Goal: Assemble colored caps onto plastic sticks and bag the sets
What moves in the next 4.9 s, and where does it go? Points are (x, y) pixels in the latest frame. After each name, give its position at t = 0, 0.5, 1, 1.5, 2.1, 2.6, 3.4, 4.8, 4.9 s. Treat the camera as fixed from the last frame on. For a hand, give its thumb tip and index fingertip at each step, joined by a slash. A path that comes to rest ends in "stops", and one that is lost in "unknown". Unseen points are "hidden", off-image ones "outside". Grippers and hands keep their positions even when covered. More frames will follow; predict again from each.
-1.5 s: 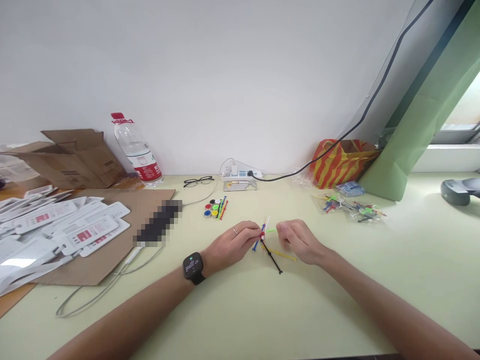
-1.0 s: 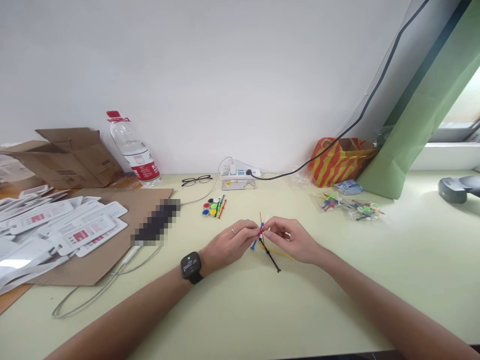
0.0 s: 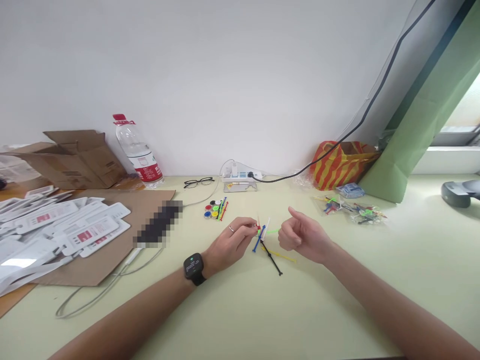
red stick with red cap: (258, 228) (261, 231) (260, 235) (261, 235) (275, 226) (304, 217) hidden (306, 227) (306, 227)
white plastic stick: (266, 227) (266, 227) (266, 227) (266, 227) (266, 227) (266, 227) (266, 227) (260, 237) (260, 236)
white round cap: hidden hidden hidden hidden hidden hidden (242, 224) (258, 230) (258, 231)
left hand: (252, 236)/(258, 236) (253, 240)/(259, 239) (254, 242)/(259, 240) (255, 242)/(260, 239) (259, 244)/(262, 225) (242, 226)/(248, 223) (245, 225)/(244, 225) (263, 241)/(265, 228) (262, 240)/(266, 230)
right hand: (285, 212)/(297, 241) (267, 234)/(263, 237) (276, 236)/(277, 225) (266, 235)/(269, 242) (274, 225)/(281, 234) (302, 218)/(312, 225) (280, 230)/(274, 226) (270, 236)/(258, 236) (270, 235)/(260, 235)

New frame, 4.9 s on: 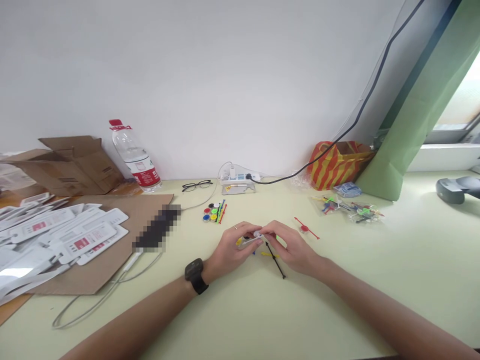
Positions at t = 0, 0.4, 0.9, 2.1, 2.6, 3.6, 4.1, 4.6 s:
white plastic stick: (259, 239) (262, 237) (262, 239) (266, 233) (271, 228) (264, 238) stops
white round cap: (257, 234) (259, 236) (261, 233) (256, 228) (244, 215) (262, 235) stops
left hand: (261, 242)/(265, 232) (257, 240)/(264, 235) (259, 243)/(266, 240) (256, 232)/(256, 226) (244, 216)/(242, 214) (260, 240)/(259, 238) (255, 234)/(256, 232) (256, 236)/(257, 233)
right hand: (269, 238)/(259, 238) (268, 237)/(264, 238) (270, 232)/(266, 236) (268, 233)/(271, 240) (270, 229)/(274, 236) (265, 238)/(266, 244) (273, 223)/(265, 227) (270, 230)/(263, 234)

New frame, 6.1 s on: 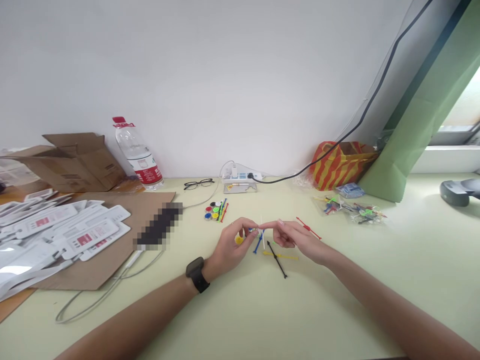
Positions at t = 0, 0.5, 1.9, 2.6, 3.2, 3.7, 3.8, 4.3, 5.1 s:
white plastic stick: (262, 231) (262, 230) (260, 230) (260, 230) (263, 233) (267, 238) (269, 240) hidden hidden
white round cap: (259, 229) (259, 229) (259, 229) (259, 228) (262, 230) (266, 236) (267, 237) hidden hidden
left hand: (257, 233)/(258, 229) (257, 233)/(258, 230) (256, 232)/(258, 230) (255, 232)/(256, 229) (258, 236)/(260, 232) (263, 245)/(265, 238) (264, 246)/(264, 236) (252, 234)/(254, 222) (248, 234)/(258, 224)
right hand: (278, 222)/(259, 230) (276, 223)/(260, 240) (279, 225)/(275, 198) (278, 226)/(277, 200) (269, 229)/(272, 242) (267, 233)/(272, 244) (267, 235)/(273, 245) (301, 228)/(306, 233) (286, 230)/(285, 235)

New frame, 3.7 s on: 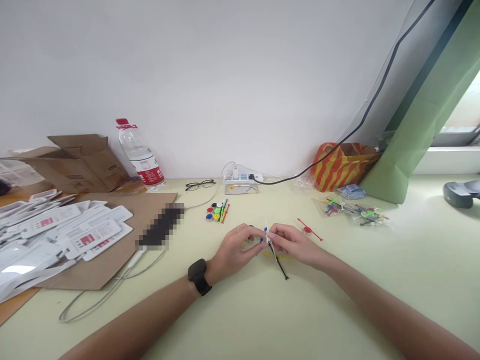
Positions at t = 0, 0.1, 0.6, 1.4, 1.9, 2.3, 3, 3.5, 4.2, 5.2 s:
white plastic stick: (269, 239) (270, 241) hidden hidden hidden hidden (310, 238) stops
green plastic stick: (278, 239) (278, 239) (278, 239) (279, 237) (277, 231) (283, 224) (272, 231) (274, 227) (276, 228) (267, 231)
green round cap: (257, 233) (257, 233) (257, 233) (257, 233) (253, 231) (249, 235) (261, 233) (259, 232) (258, 229) (246, 240)
left hand: (265, 246)/(266, 239) (265, 248)/(265, 237) (254, 235)/(255, 224) (249, 235)/(259, 225) (255, 235)/(250, 235) (257, 235)/(244, 238) (260, 237)/(261, 232) (261, 240)/(263, 231) (258, 235)/(263, 226) (255, 235)/(253, 232)
right hand: (268, 234)/(273, 246) (268, 236)/(274, 247) (302, 230)/(307, 234) (287, 232)/(286, 237) (284, 228)/(282, 234) (282, 226)/(283, 229) (270, 234)/(271, 240) (270, 230)/(271, 239) (275, 224)/(279, 231) (271, 230)/(274, 238)

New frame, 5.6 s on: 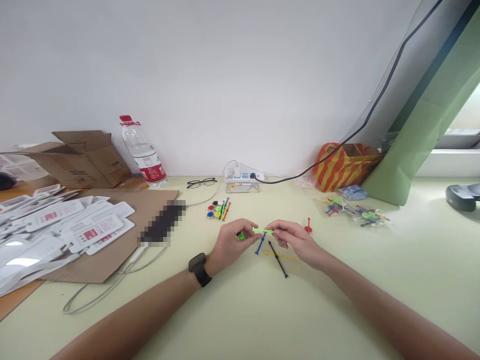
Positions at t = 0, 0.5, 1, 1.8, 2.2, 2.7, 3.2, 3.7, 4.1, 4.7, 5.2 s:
green round cap: (241, 236) (242, 243) (246, 235) (259, 233) (260, 235) (260, 236) (265, 233) (261, 229) (263, 230) (265, 234) (263, 231)
left hand: (261, 236)/(255, 234) (262, 237)/(247, 253) (252, 235)/(253, 243) (265, 241)/(269, 232) (265, 242)/(270, 232) (263, 241)/(269, 236) (264, 235)/(267, 227) (261, 231)/(260, 224) (263, 234)/(261, 227) (266, 240)/(265, 232) (262, 236)/(262, 229)
right hand: (273, 230)/(266, 234) (271, 234)/(266, 229) (273, 229)/(271, 232) (272, 236)/(267, 238) (274, 236)/(267, 239) (273, 238)/(267, 240) (275, 229)/(270, 226) (279, 230)/(283, 243) (270, 236)/(270, 241) (274, 233)/(271, 230) (279, 232)/(291, 255)

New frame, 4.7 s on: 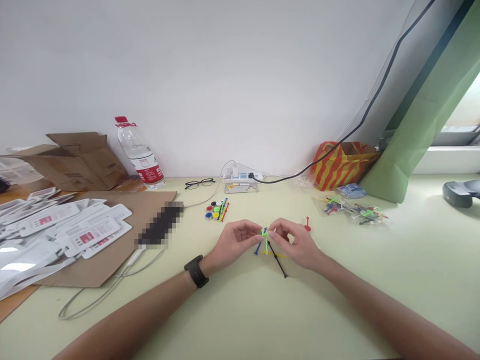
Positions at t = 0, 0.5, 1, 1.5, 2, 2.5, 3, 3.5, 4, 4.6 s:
green plastic stick: (266, 237) (263, 233) (264, 235) (269, 234) (270, 236) (294, 225) (298, 231) stops
green round cap: (264, 234) (261, 231) (262, 231) (265, 235) (270, 236) (282, 233) (296, 229) stops
blue plastic stick: (260, 241) (260, 241) (260, 241) (260, 241) (260, 241) (260, 241) (265, 245) (256, 266) (264, 236) (261, 236)
blue round cap: (245, 227) (245, 227) (245, 227) (245, 227) (245, 227) (245, 226) (249, 228) (248, 223) (254, 227) (260, 233)
black plastic stick: (277, 259) (277, 259) (277, 259) (277, 259) (277, 259) (277, 259) (277, 259) (271, 278) stops
yellow plastic stick: (280, 256) (280, 256) (280, 256) (280, 256) (280, 256) (280, 256) (280, 256) (265, 268) (269, 267) (269, 267)
left hand: (264, 240)/(264, 232) (261, 235)/(260, 229) (262, 236)/(261, 229) (266, 242)/(265, 234) (259, 235)/(261, 227) (249, 232)/(250, 224) (250, 231)/(252, 225) (250, 228)/(253, 218) (258, 233)/(262, 221) (265, 240)/(270, 230)
right hand: (273, 233)/(270, 230) (278, 232)/(290, 254) (268, 235)/(272, 242) (266, 238)/(269, 247) (274, 235)/(281, 242) (293, 225)/(291, 226) (270, 245)/(265, 248) (262, 261)/(262, 267) (269, 238)/(270, 242) (271, 235)/(260, 232)

